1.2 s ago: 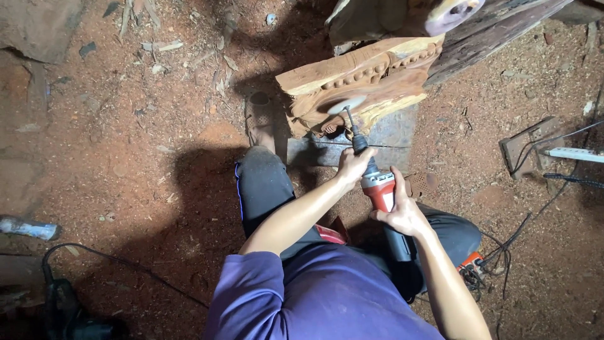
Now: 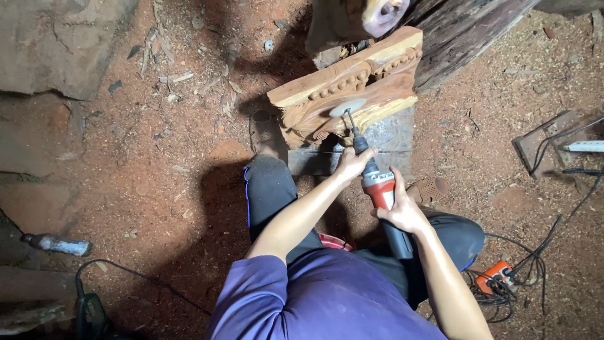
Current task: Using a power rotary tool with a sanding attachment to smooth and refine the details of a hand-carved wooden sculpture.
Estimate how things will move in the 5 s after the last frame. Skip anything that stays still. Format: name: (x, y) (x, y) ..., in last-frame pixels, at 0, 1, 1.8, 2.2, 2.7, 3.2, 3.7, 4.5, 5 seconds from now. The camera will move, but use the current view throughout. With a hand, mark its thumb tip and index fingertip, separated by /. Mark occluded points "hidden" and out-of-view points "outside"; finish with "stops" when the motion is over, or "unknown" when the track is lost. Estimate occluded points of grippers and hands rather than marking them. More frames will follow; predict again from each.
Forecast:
red and black rotary sander: (377, 185) (374, 181) (362, 192) (368, 181) (381, 179) (391, 176) (392, 177) (409, 165) (475, 183)
left hand: (379, 151)/(371, 158) (373, 150)/(366, 157) (363, 158)/(357, 166) (369, 147)/(362, 155) (381, 147)/(372, 155) (393, 144)/(382, 153) (393, 144)/(382, 152) (417, 133)/(402, 138) (388, 191)/(383, 183)
right hand: (367, 212)/(388, 166) (368, 212)/(383, 164) (356, 221)/(370, 173) (359, 209)/(380, 163) (374, 207)/(394, 161) (386, 206)/(404, 160) (386, 206)/(403, 161) (400, 191)/(422, 151) (473, 217)/(448, 181)

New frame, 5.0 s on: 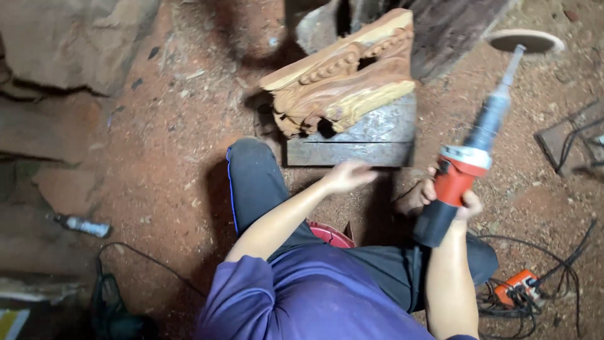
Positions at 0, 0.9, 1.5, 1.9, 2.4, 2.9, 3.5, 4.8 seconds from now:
red and black rotary sander: (464, 161) (369, 176) (399, 177) (437, 200) (457, 215) (488, 247) (483, 245) (465, 224)
carved wooden sculpture: (343, 79) (343, 79) (343, 79) (346, 77) (355, 102) (364, 129) (357, 160) (369, 117)
left hand: (376, 173)/(374, 167) (362, 151)/(366, 152) (340, 98)/(334, 91) (308, 95)/(302, 65) (315, 139)/(305, 116) (349, 173)/(316, 153) (352, 201)/(336, 196) (403, 154)/(399, 151)
right hand: (462, 197)/(437, 160) (363, 193)/(373, 160) (405, 199)/(376, 176) (448, 229)/(416, 191) (459, 242)/(451, 197) (484, 276)/(481, 228) (480, 273)/(478, 228) (465, 251)/(460, 210)

